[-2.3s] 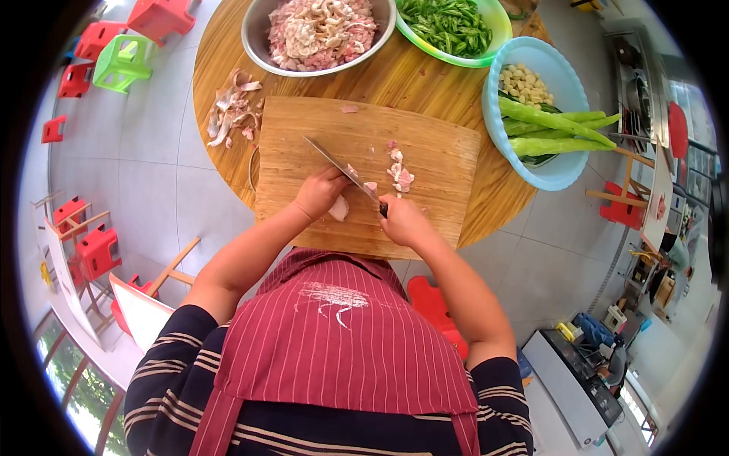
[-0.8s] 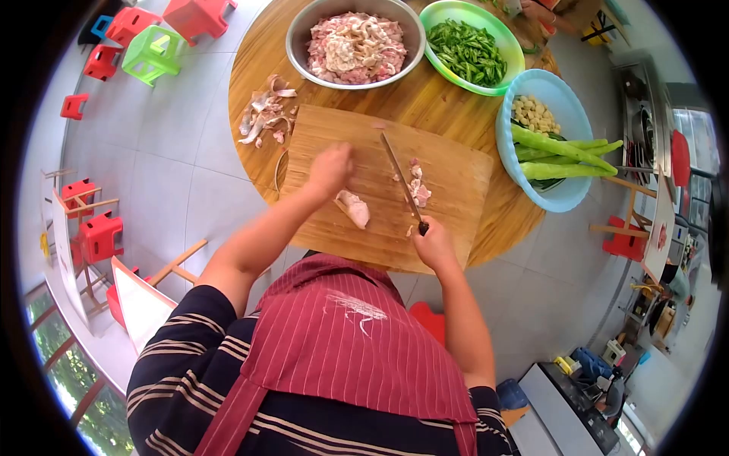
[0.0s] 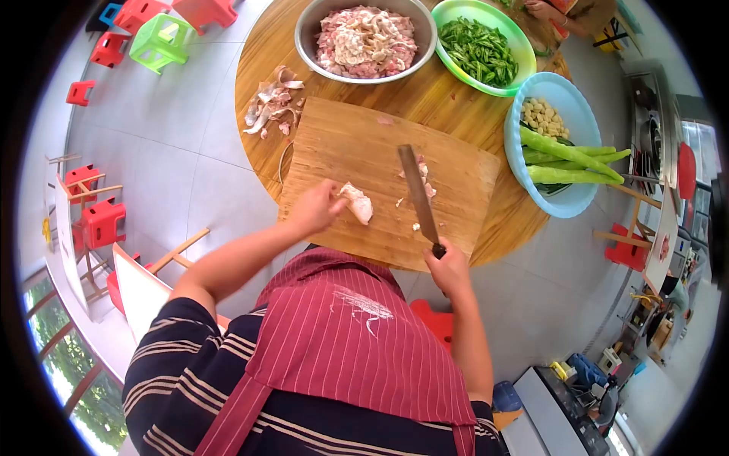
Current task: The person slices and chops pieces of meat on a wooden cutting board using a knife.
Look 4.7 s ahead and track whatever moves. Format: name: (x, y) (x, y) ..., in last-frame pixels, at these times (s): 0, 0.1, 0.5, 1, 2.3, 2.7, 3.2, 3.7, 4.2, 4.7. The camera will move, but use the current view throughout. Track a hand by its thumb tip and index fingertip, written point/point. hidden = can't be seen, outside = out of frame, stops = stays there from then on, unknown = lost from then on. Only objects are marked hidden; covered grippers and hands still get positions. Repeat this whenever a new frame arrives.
cleaver with dark handle: (420, 202) (403, 203) (418, 208) (410, 202) (372, 178) (407, 181) (371, 185) (368, 175) (383, 199) (372, 190)
chunk of raw fatty pork: (357, 203) (357, 203) (377, 180) (377, 196) (381, 187) (380, 193) (380, 190) (380, 185) (379, 192) (379, 191)
left hand: (341, 202)/(333, 188) (357, 206)/(341, 194) (374, 189)/(381, 173) (380, 208)/(382, 201) (380, 204)/(386, 193) (379, 203)/(382, 196) (378, 203)/(384, 190) stops
right hand: (425, 252)/(430, 243) (413, 252)/(419, 241) (416, 250)/(421, 247) (412, 243)/(420, 233) (383, 220)/(388, 218) (409, 222)/(417, 214) (388, 231)/(395, 227) (383, 218)/(389, 215) (398, 245)/(407, 239) (389, 235)/(396, 232)

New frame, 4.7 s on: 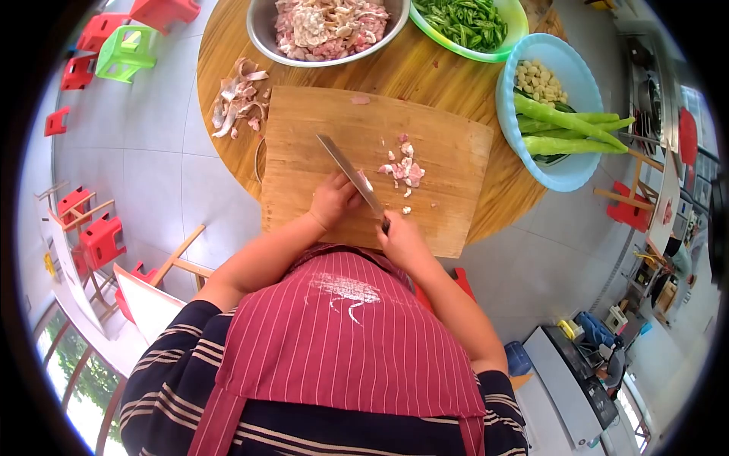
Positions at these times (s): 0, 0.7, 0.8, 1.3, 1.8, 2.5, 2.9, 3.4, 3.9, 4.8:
cleaver with dark handle: (354, 179) (394, 149) (390, 191) (351, 172) (341, 158) (368, 204) (372, 206) (377, 151) (375, 188) (345, 173)
right hand: (377, 226)/(385, 221) (399, 197)/(402, 191) (390, 216)/(398, 207) (373, 221)/(379, 217) (365, 201)/(372, 197) (389, 251)/(396, 243) (394, 255)/(399, 247) (386, 192)/(392, 189) (389, 224)/(396, 215) (370, 217)/(374, 217)

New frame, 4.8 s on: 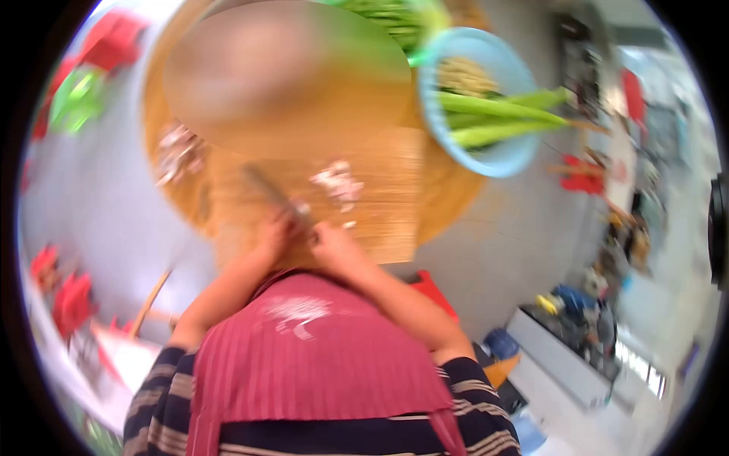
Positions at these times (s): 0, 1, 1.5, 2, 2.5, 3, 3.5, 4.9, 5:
cleaver with dark handle: (281, 201) (297, 223) (294, 215) (284, 182) (303, 217) (324, 208) (272, 200) (274, 180) (297, 171)
right hand: (312, 239)/(317, 238) (331, 265)/(336, 253) (328, 257)/(332, 249) (309, 217)/(313, 211) (333, 253)/(337, 244) (328, 235)/(336, 226) (304, 235)/(313, 230) (297, 214)/(303, 208) (311, 210)/(316, 208)

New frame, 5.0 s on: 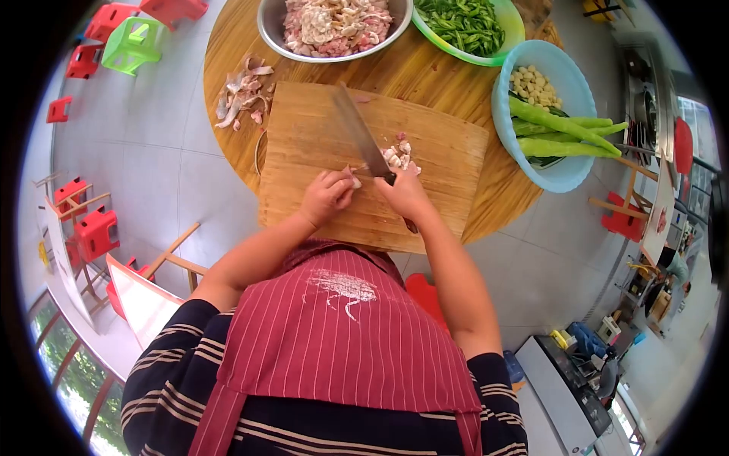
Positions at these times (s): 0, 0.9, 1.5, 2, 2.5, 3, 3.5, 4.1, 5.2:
cleaver with dark handle: (366, 141) (354, 189) (366, 151) (354, 186) (385, 190) (330, 169) (321, 159) (353, 199) (357, 200)
chunk of raw fatty pork: (352, 180) (350, 179) (351, 180) (344, 176) (348, 180) (345, 180) (339, 173) (346, 182) hidden
right hand: (373, 182)/(377, 182) (381, 232)/(388, 227) (380, 187)/(383, 187) (378, 227)/(384, 221) (385, 216)/(392, 208) (361, 212)/(368, 208) (353, 195)/(358, 188) (379, 244)/(387, 236) (377, 243)/(381, 236)

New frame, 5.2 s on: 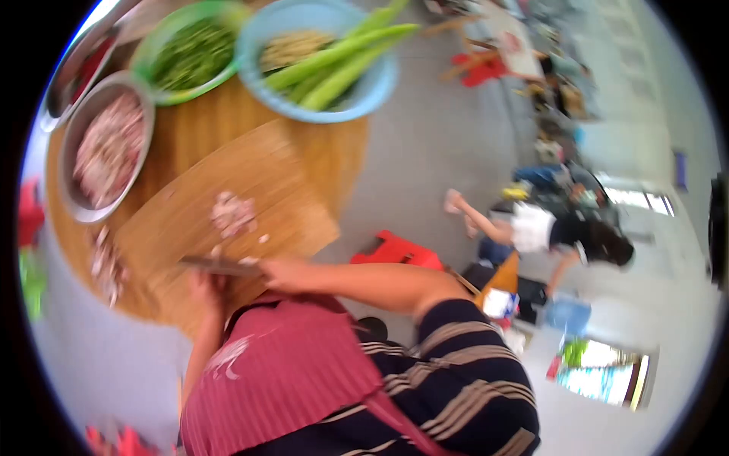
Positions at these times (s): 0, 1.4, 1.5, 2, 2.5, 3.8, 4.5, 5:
cleaver with dark handle: (228, 268) (232, 269) (222, 267) (200, 266) (183, 258) (231, 258) (227, 252) (222, 250)
chunk of raw fatty pork: hidden (209, 263) (207, 264) (207, 261) (205, 259) (214, 245) stops
left hand: (220, 268)/(213, 258) (219, 271)/(208, 259) (217, 270)/(206, 260) (216, 270)/(207, 262) (223, 276)/(216, 268) (223, 255)/(212, 241) (222, 253)/(211, 240) (220, 250)/(213, 243)
right hand: (269, 284)/(268, 274) (276, 286)/(279, 277) (265, 283)/(267, 274) (240, 274)/(242, 267) (214, 267)/(218, 260) (275, 282)/(278, 269) (266, 274)/(270, 266) (261, 269)/(264, 260)

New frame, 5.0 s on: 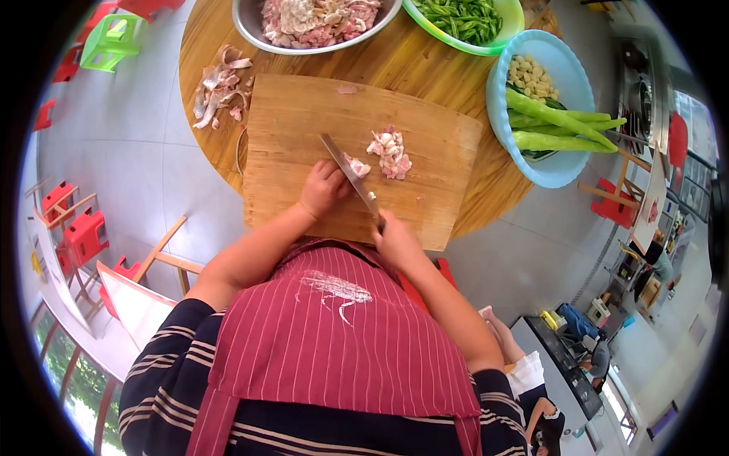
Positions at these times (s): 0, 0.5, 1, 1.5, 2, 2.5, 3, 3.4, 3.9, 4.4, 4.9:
cleaver with dark handle: (352, 179) (382, 132) (347, 168) (383, 151) (339, 166) (337, 161) (335, 156) (384, 160) (352, 171) (382, 138) (350, 190)
right hand: (373, 225)/(379, 220) (382, 177)/(386, 170) (366, 213)/(372, 207) (391, 201)/(397, 193) (362, 216)/(368, 207) (361, 209)/(365, 202) (356, 203)/(359, 193) (394, 203)/(395, 201) (366, 213)/(370, 203) (386, 187)/(393, 177) (369, 238)/(377, 231)

